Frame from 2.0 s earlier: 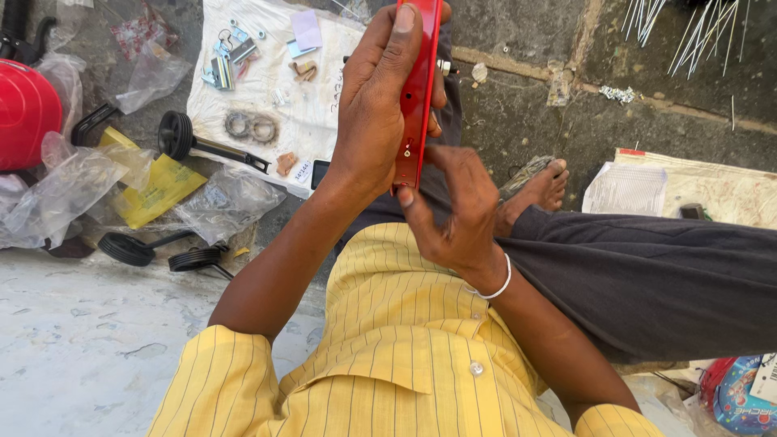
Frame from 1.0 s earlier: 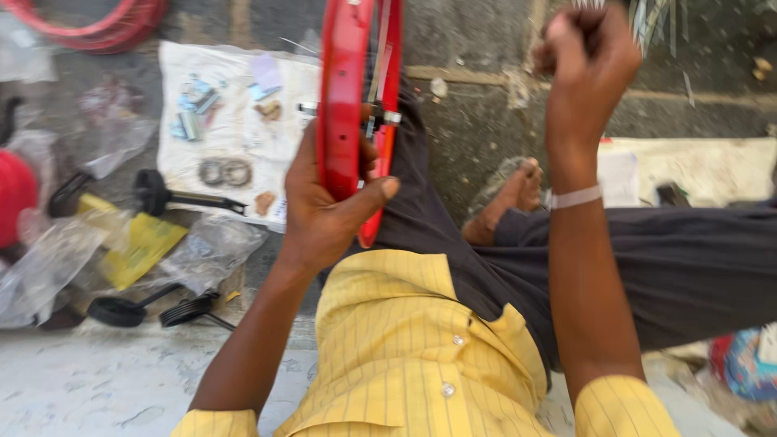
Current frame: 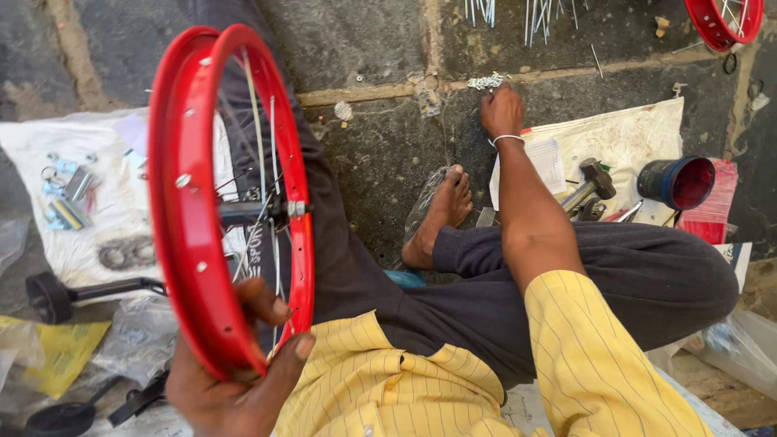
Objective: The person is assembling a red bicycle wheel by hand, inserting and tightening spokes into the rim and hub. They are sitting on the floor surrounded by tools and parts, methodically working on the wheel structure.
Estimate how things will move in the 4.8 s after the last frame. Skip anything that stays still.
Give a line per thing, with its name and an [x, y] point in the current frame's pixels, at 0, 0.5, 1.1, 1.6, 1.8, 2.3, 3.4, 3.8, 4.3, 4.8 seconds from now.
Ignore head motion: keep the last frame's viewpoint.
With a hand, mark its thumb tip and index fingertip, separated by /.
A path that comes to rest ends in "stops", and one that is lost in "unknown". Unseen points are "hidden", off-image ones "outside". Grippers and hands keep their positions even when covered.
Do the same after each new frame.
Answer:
red bicycle wheel with hub and spokes: [233, 204] [159, 255] [267, 238] [296, 291] [284, 303] outside [297, 357] [306, 351] [231, 392] [163, 355]
small silver spoke nipple: hidden hidden hidden [308, 391] [335, 420] outside hidden hidden hidden hidden
left hand: [303, 341]/[251, 294] [258, 371]/[179, 340] [347, 350]/[313, 287] [368, 368]/[328, 330] [374, 381]/[322, 345] outside [414, 428]/[368, 397] [387, 432]/[354, 398] outside/[169, 407] outside
right hand: [489, 94]/[496, 96] [465, 81]/[477, 80] [469, 32]/[470, 40] [329, 380]/[302, 382] [351, 418]/[344, 414] outside outside outside outside outside

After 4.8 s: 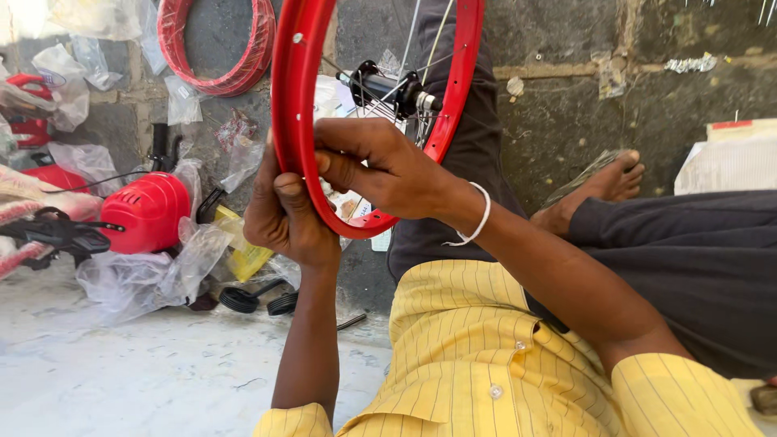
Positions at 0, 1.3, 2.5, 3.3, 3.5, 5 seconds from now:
red bicycle wheel with hub and spokes: [376, 85] [385, 84] [387, 86] [389, 102] [390, 108] [379, 89]
right hand: [320, 173]/[298, 152] [322, 171]/[305, 145] [328, 168]/[301, 145] [530, 178]/[554, 124] [396, 252]/[419, 213] [498, 76]/[480, 53]

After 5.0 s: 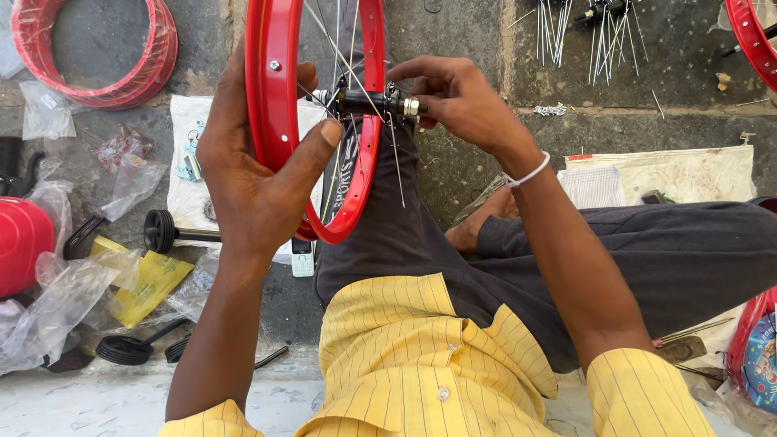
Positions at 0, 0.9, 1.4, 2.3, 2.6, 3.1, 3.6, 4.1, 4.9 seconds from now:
red bicycle wheel with hub and spokes: [318, 97] [307, 104] [326, 102] [307, 113] [320, 110] [335, 88] [312, 71] [336, 67] [368, 107]
left hand: [324, 130]/[259, 43] [281, 194]/[295, 180] [303, 206]/[319, 190] [332, 162]/[320, 78] [352, 170]/[322, 76] [358, 174]/[338, 89] [345, 190]/[317, 106] [376, 183]/[347, 93] [426, 219]/[400, 126]
right hand: [416, 97]/[400, 76] [406, 80]/[394, 61] [360, 87]/[372, 83] [352, 123]/[330, 110] [351, 129]/[336, 120] [374, 122]/[355, 101] [554, 109]/[570, 97] [560, 110]/[573, 102] [396, 129]/[373, 68]

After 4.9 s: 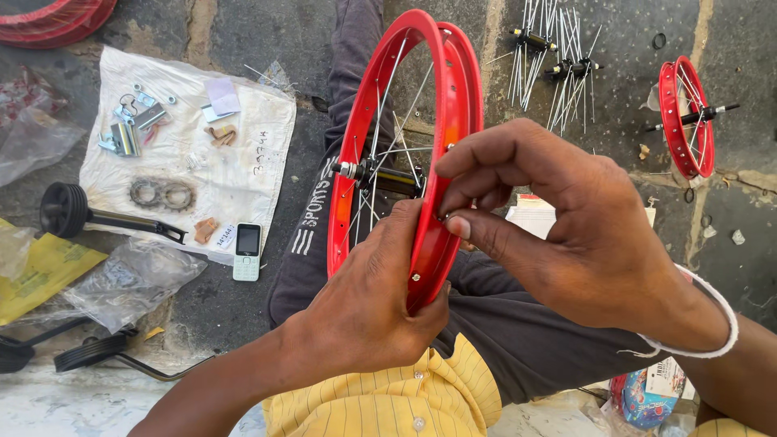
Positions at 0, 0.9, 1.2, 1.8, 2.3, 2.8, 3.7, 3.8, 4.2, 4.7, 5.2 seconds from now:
red bicycle wheel with hub and spokes: [404, 170] [362, 171] [386, 196] [400, 168] [406, 169] [412, 169] [402, 169] [401, 166] [397, 168] [401, 173] [412, 167]
small silver spoke nipple: [444, 218] [337, 175] [348, 189] hidden hidden hidden [357, 159] [363, 149] [378, 155] hidden hidden
left hand: [445, 293]/[435, 197] [373, 276]/[363, 194] [371, 248]/[366, 192] [337, 134]/[326, 169] [338, 139]/[328, 171] [360, 148]/[338, 126] [362, 169]/[363, 89] [364, 177]/[359, 99] [372, 161]/[379, 100] [361, 155]/[368, 142] [362, 113]/[351, 135]
right hand: [454, 224]/[448, 166] [392, 209]/[380, 190] [366, 198]/[369, 185] [382, 199]/[368, 167] [381, 201]/[366, 167] [381, 205]/[372, 167] [386, 192]/[387, 168] [386, 191]/[388, 171] [387, 188]/[388, 173] [376, 197]/[375, 178] [381, 201]/[378, 165]

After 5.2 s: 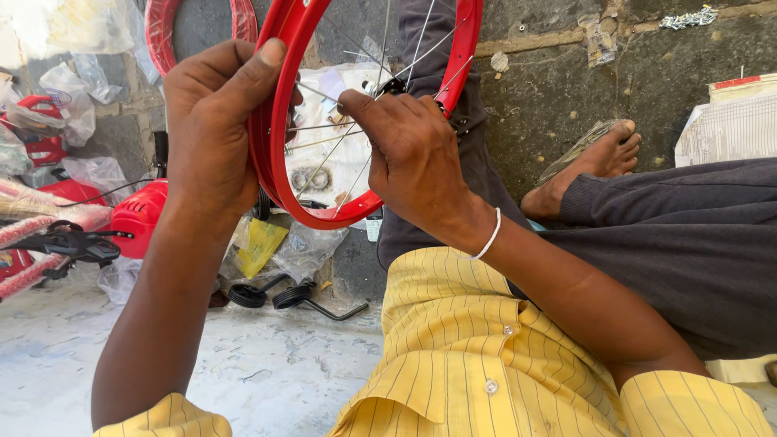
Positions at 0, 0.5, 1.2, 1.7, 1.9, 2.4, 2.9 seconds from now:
red bicycle wheel with hub and spokes: [367, 85] [370, 85] [368, 111] [371, 137] [373, 138] [365, 110] [381, 107]
small silver spoke nipple: hidden hidden [342, 95] hidden hidden hidden [347, 144]
left hand: [270, 47]/[286, 73] [266, 52]/[283, 81] [393, 188]/[378, 104] [427, 180]/[409, 63] [429, 180]/[405, 60] [345, 93]/[366, 74] [299, 115]/[329, 58]
right hand: [379, 134]/[346, 96] [375, 128]/[344, 94] [403, 71]/[395, 42] [392, 106]/[394, 59] [397, 106]/[411, 60] [403, 80]/[396, 65] [401, 127]/[402, 125]

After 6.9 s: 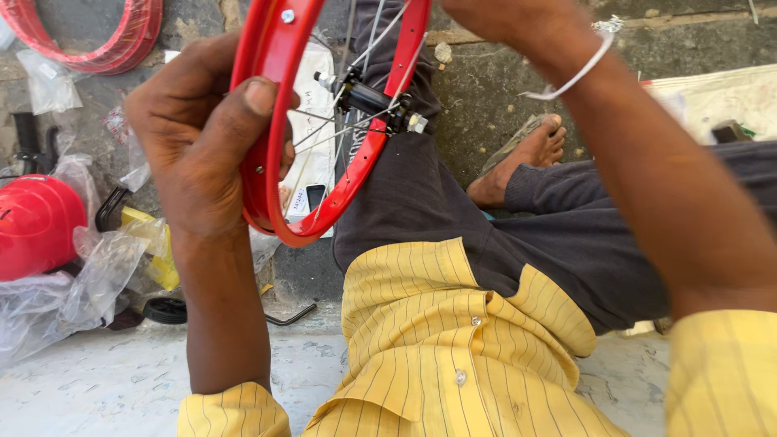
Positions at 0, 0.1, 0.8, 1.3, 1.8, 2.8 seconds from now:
red bicycle wheel with hub and spokes: [334, 95] [326, 100] [325, 113] [326, 111] [318, 113] [329, 102]
left hand: [264, 88]/[266, 58] [258, 93]/[261, 62] [248, 111]/[253, 77] [277, 67]/[295, 71] [267, 64]/[279, 70] [274, 68]/[278, 48]

